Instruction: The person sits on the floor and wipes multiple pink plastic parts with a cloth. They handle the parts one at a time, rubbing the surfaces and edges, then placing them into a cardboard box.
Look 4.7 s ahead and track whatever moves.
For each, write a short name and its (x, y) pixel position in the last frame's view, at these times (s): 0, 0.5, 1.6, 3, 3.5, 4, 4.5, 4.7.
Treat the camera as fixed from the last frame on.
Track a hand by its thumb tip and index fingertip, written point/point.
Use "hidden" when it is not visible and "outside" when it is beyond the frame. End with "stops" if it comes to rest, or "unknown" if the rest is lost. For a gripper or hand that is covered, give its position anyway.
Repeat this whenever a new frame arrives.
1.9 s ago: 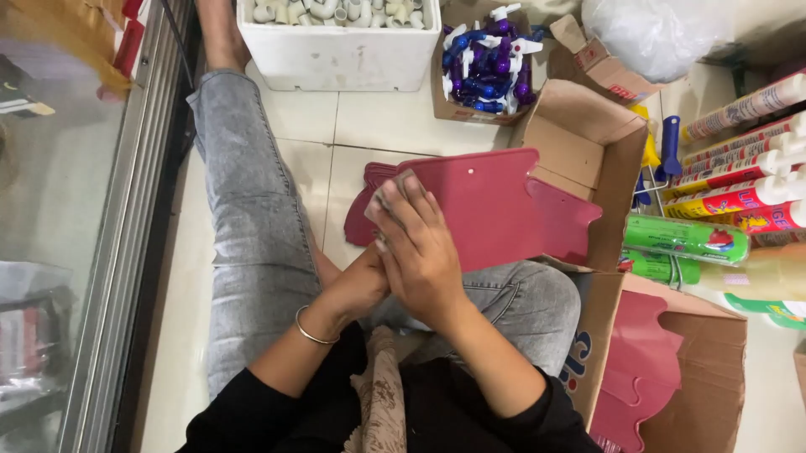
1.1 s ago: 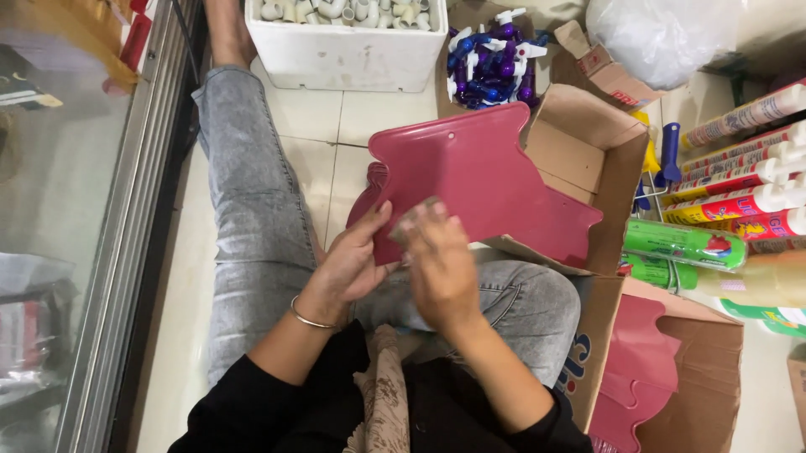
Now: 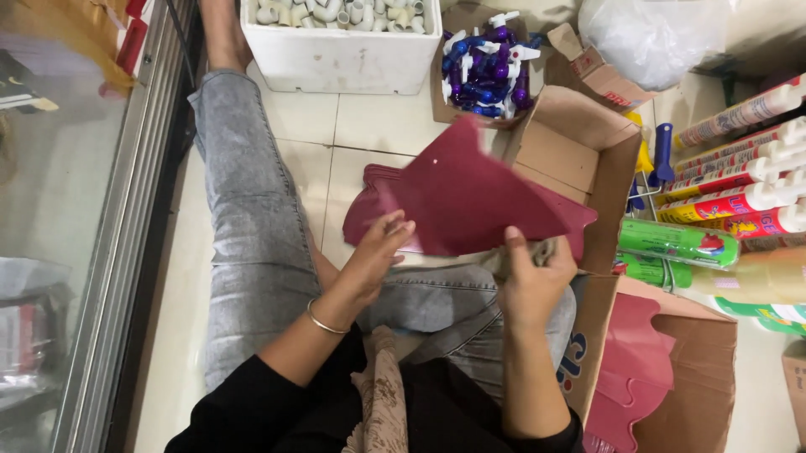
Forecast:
grey-beige wiping cloth: (539, 254) (411, 257) (479, 176) (480, 201) (542, 233) hidden hidden hidden
pink plastic scraper: (466, 195) (433, 207) (446, 231) (412, 192) (479, 213) (575, 223) (556, 229) (544, 228)
left hand: (413, 223)/(400, 210) (371, 206)/(371, 211) (394, 238)/(427, 236) (340, 196)/(383, 190) (451, 256)/(480, 242) (377, 243)/(371, 210) (375, 242)/(366, 206) (373, 240)/(363, 207)
right hand: (511, 230)/(528, 223) (396, 281)/(406, 253) (477, 193)/(487, 157) (483, 215)/(482, 191) (518, 229)/(521, 230) (605, 216)/(600, 207) (568, 214)/(563, 203) (579, 201)/(579, 187)

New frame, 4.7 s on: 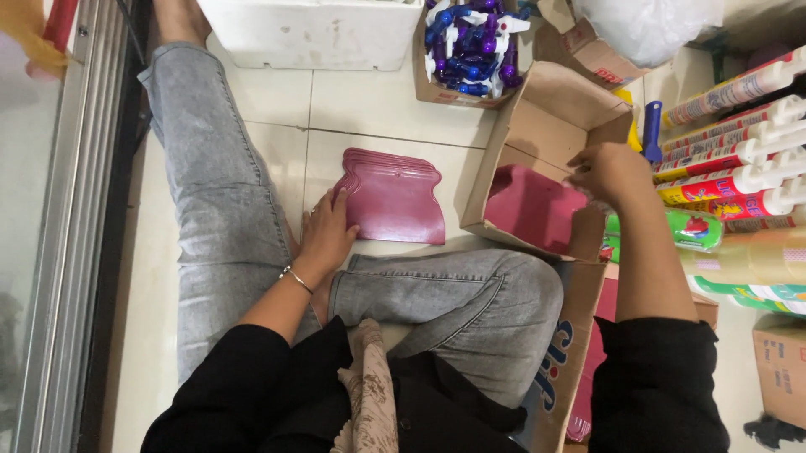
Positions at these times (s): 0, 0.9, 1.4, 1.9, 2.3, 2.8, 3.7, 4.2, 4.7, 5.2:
grey-beige wiping cloth: hidden (421, 238) (423, 233) (424, 234) (423, 234) (423, 233) (419, 240) (431, 170) (425, 169) (385, 193)
pink plastic scraper: (394, 204) (381, 202) (381, 201) (381, 205) (388, 207) (389, 209) (389, 218) (403, 224) (400, 226) (397, 190)
left hand: (355, 226)/(343, 190) (360, 231)/(324, 203) (350, 219)/(329, 208) (334, 202)/(323, 195) (365, 215)/(342, 194) (355, 210)/(344, 190) (392, 209)/(384, 203) (386, 245)/(393, 217) (381, 255)/(392, 229) (316, 158)/(383, 168)
right hand: (570, 181)/(570, 167) (415, 205)/(417, 198) (428, 201)/(430, 197) (425, 203)/(428, 199) (425, 204)/(427, 199) (425, 204)/(427, 199) (413, 207)/(424, 199) (434, 182)/(440, 145) (434, 169)/(434, 135) (376, 223)/(373, 196)

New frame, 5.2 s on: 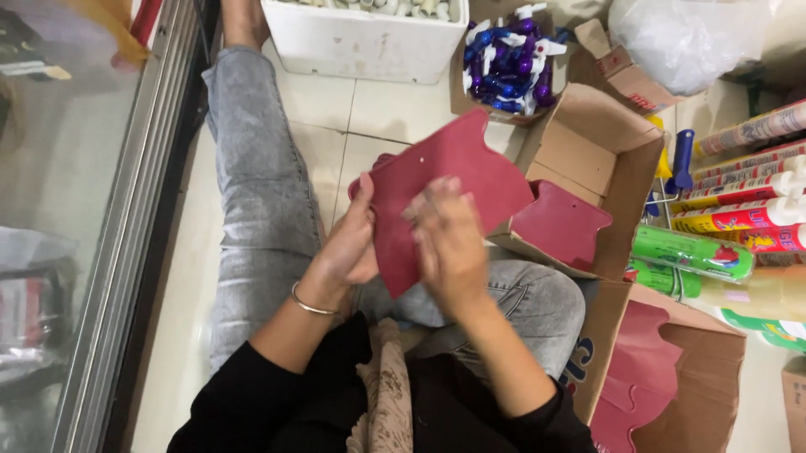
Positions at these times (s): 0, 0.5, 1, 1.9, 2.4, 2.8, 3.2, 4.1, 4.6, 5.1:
grey-beige wiping cloth: (428, 201) (396, 239) (534, 256) (446, 195) (440, 185) (496, 176) (480, 192) (561, 218) (641, 213) hidden
pink plastic scraper: (441, 199) (449, 181) (467, 200) (479, 210) (501, 229) (483, 233) (466, 207) (445, 185) (599, 175) (576, 231)
left hand: (369, 164)/(428, 178) (362, 156)/(418, 165) (385, 166)/(429, 175) (411, 186)/(464, 201) (407, 198)/(448, 200) (417, 207)/(465, 212) (402, 186)/(451, 193) (423, 220)/(409, 179) (417, 225)/(431, 184) (380, 225)/(374, 190)
right hand: (417, 228)/(417, 203) (387, 274)/(380, 254) (569, 232)/(541, 225) (438, 222)/(444, 177) (426, 213)/(427, 175) (477, 191)/(492, 155) (475, 215)/(481, 187) (565, 201)/(556, 203) (618, 194)/(622, 196) (584, 226)/(588, 218)

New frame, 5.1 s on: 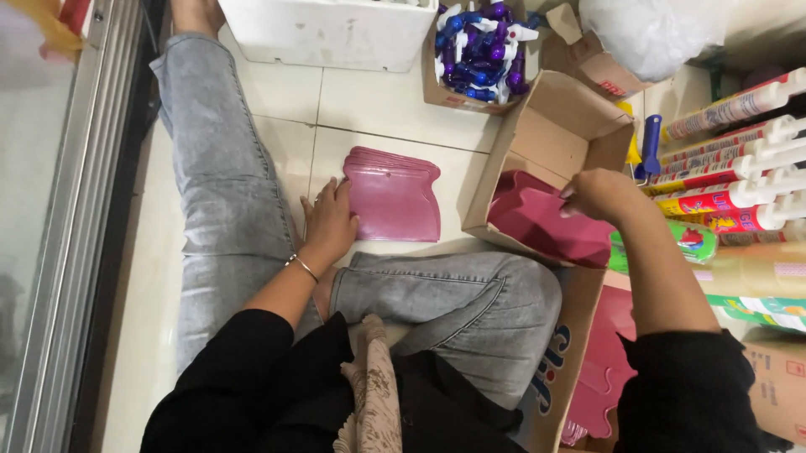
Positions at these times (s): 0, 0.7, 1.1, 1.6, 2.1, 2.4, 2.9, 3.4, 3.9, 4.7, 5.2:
grey-beige wiping cloth: hidden hidden (478, 210) (455, 212) (389, 201) (449, 164) (451, 166) (460, 169) (373, 225) (454, 219) (503, 260)
pink plastic scraper: (392, 204) (392, 204) (391, 205) (382, 191) (432, 199) (412, 221) (414, 230) (432, 227) (438, 182) (426, 176) (480, 194)
left hand: (356, 219)/(349, 183) (356, 218)/(336, 188) (363, 228)/(333, 199) (348, 204)/(330, 197) (395, 237)/(393, 187) (404, 262)/(407, 203) (405, 271)/(414, 214) (401, 270)/(413, 219) (358, 192)/(401, 193) (343, 173)/(389, 162) (401, 179)/(428, 188)
right hand: (561, 213)/(564, 205) (565, 192)/(568, 179) (460, 198)/(467, 186) (442, 198)/(445, 186) (381, 222)/(373, 192) (451, 173)/(460, 138) (446, 174)/(452, 139) (450, 184)/(459, 145) (371, 257)/(360, 229) (453, 242)/(448, 220) (531, 241)/(527, 218)

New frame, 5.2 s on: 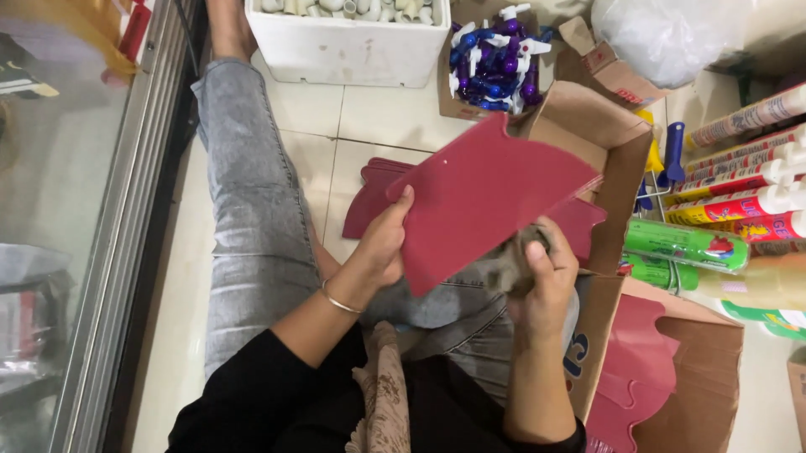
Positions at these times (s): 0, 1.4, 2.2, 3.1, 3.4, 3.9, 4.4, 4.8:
grey-beige wiping cloth: (510, 264) (454, 195) (465, 228) (523, 270) hidden hidden hidden hidden
pink plastic scraper: (485, 199) (422, 252) (418, 223) (498, 196) (580, 170) (546, 206) (529, 205) (546, 214)
pink plastic scraper: (370, 204) (370, 204) (370, 204) (370, 204) (370, 204) (370, 204) (370, 204) (408, 198)
left hand: (411, 187)/(438, 196) (388, 193)/(434, 225) (351, 162)/(410, 189) (465, 254)/(493, 235) (397, 229)/(398, 196) (384, 235)/(358, 206) (378, 234)/(354, 212) (388, 228)/(363, 212)
right hand: (536, 244)/(534, 223) (443, 211)/(448, 190) (465, 230)/(468, 207) (519, 230)/(522, 226) (641, 212)/(649, 205) (599, 215)/(599, 212) (570, 212)/(572, 197) (581, 195)/(600, 181)

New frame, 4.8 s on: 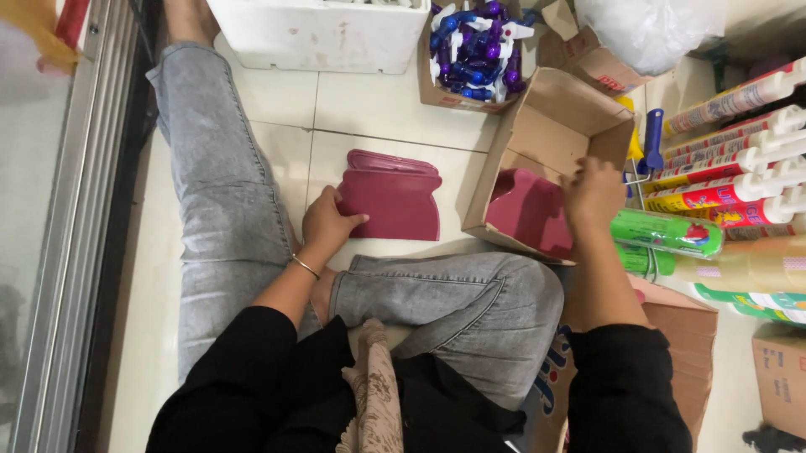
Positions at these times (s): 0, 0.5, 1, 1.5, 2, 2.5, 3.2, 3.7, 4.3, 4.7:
grey-beige wiping cloth: hidden (527, 199) (415, 205) (396, 209) (425, 205) (493, 183) (522, 227) (417, 254) (399, 210) (426, 203)
pink plastic scraper: (389, 204) (401, 188) (442, 225) (522, 255) (506, 247) (437, 212) (435, 206) (437, 243) (471, 255) (468, 263)
left hand: (369, 220)/(341, 204) (372, 199)/(360, 168) (399, 241)/(384, 179) (426, 255)/(421, 186) (414, 207)/(427, 194) (365, 198)/(383, 192) (370, 198)/(374, 185) (390, 172)/(414, 189) (395, 181)/(443, 194) (395, 189)/(444, 211)
right hand: (564, 180)/(582, 165) (529, 162)/(530, 163) (419, 202)/(418, 159) (370, 222)/(381, 169) (401, 212)/(430, 166) (482, 188)/(495, 156) (565, 199)/(537, 207) (399, 257)/(397, 233) (379, 241)/(390, 184) (412, 206)/(425, 165)

